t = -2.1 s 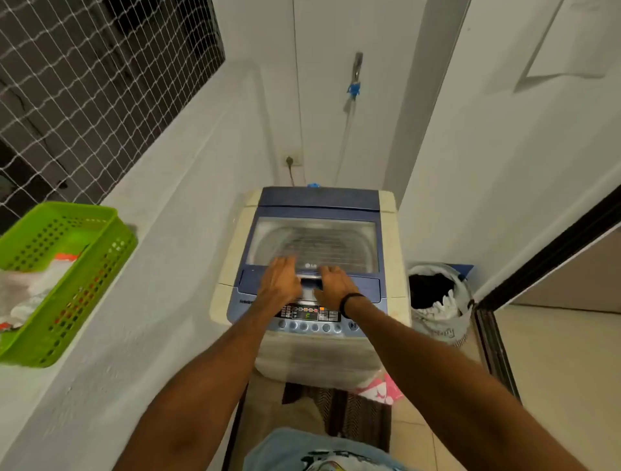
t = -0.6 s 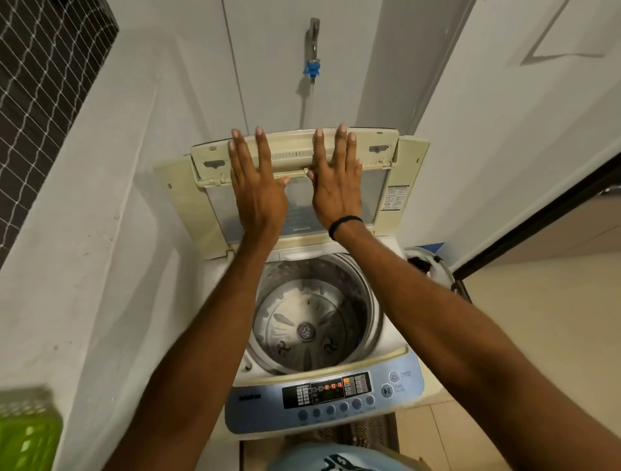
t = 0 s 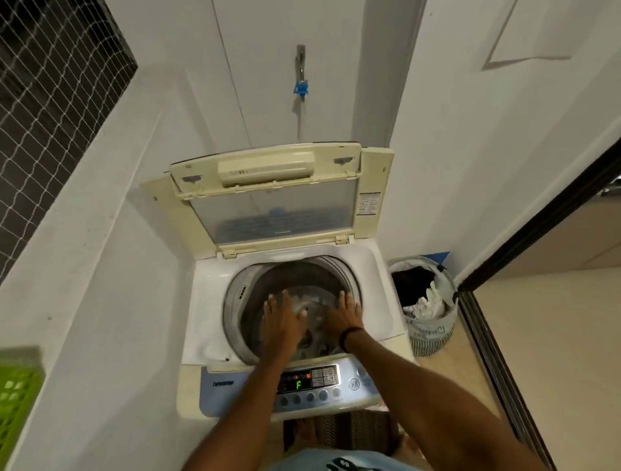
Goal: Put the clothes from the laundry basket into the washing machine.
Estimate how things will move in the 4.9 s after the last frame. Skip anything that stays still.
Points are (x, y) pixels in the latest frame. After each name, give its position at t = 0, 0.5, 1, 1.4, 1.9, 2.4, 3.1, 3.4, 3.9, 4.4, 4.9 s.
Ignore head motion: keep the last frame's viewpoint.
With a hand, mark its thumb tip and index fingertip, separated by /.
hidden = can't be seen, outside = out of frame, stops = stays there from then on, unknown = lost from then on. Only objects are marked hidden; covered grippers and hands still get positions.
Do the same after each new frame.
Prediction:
white towel: (427, 304) (427, 304) (427, 304) (432, 301) (432, 298) (450, 272) (426, 267) (410, 257) (311, 235) (304, 326) (300, 336)
left hand: (306, 315)/(287, 295) (408, 332)/(392, 331) (453, 318)/(442, 310) (426, 320)/(425, 324) (442, 312)/(424, 310) (474, 256)/(463, 255) (453, 255)/(414, 213) (462, 191)/(461, 185) (361, 240)/(350, 226) (340, 315)/(315, 306) (455, 294)/(446, 295)
right hand: (324, 322)/(327, 307) (429, 340)/(417, 330) (479, 313)/(471, 317) (430, 306)/(430, 305) (455, 288)/(448, 289) (499, 227)/(494, 232) (510, 183)/(504, 197) (487, 242)/(458, 213) (385, 202)/(367, 199) (367, 292)/(357, 292) (456, 294)/(456, 297)

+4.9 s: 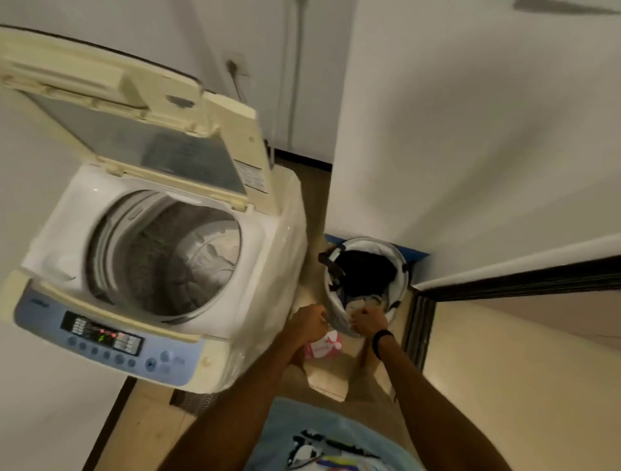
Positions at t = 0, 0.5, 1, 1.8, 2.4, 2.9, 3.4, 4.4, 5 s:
black trousers: (366, 272) (367, 268) (367, 284) (319, 243) (226, 205) (109, 127) (124, 125) (170, 264) (170, 264)
left hand: (329, 325)/(326, 319) (355, 306)/(356, 304) (344, 308)/(333, 301) (297, 247)/(301, 246) (43, 202)/(89, 176) outside outside (312, 279)/(312, 276) (353, 287)/(353, 286)
right hand: (352, 319)/(350, 322) (365, 287)/(368, 285) (364, 274)/(359, 272) (378, 251)/(379, 221) (140, 116)/(94, 87) outside outside (351, 291)/(349, 289) (364, 301)/(370, 294)

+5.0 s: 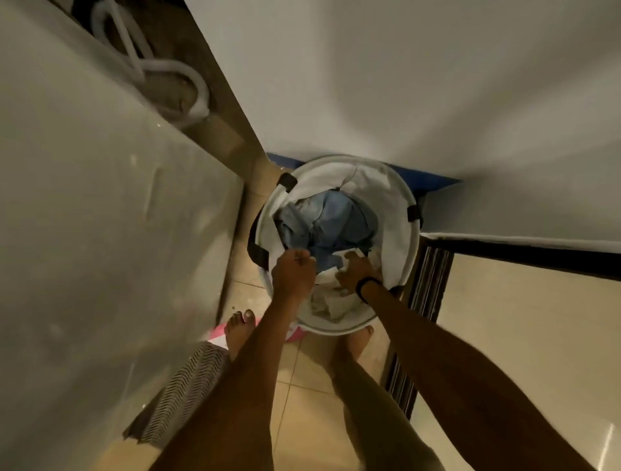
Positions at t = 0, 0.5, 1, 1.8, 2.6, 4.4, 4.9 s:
left hand: (309, 263)/(309, 258) (295, 297)/(294, 288) unknown
right hand: (336, 274)/(347, 258) (333, 285)/(342, 282) unknown

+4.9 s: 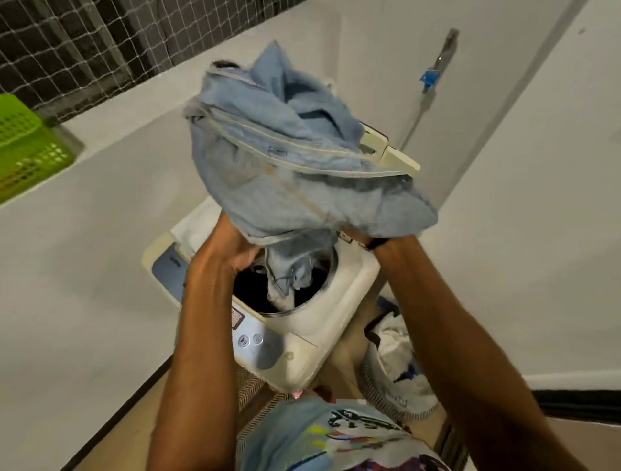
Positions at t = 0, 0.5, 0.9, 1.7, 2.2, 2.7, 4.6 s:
light blue jeans: (347, 221) (270, 209) (282, 265) stops
white garment: (393, 345) (393, 345) (393, 345) (393, 345) (393, 345) (401, 339) (363, 267)

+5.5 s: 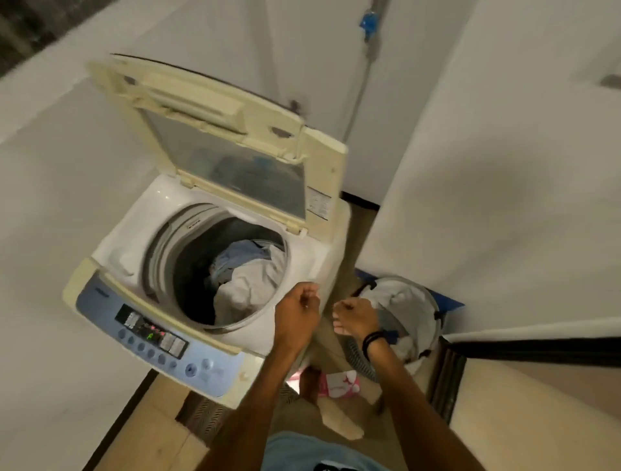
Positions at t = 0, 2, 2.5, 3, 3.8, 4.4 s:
white cloth: (405, 348) hidden hidden (233, 242) (248, 272) (248, 272)

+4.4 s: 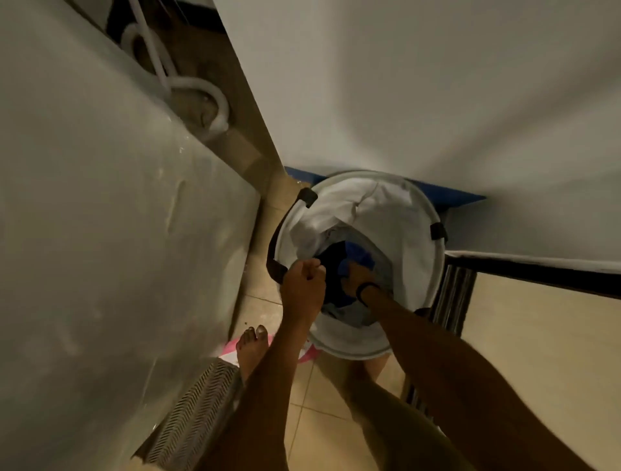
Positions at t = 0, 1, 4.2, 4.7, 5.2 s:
navy and blue garment: (343, 269) (441, 398) hidden hidden hidden
left hand: (320, 270)/(319, 267) outside/(354, 456) unknown
right hand: (341, 279)/(346, 268) (569, 441)/(554, 445) unknown

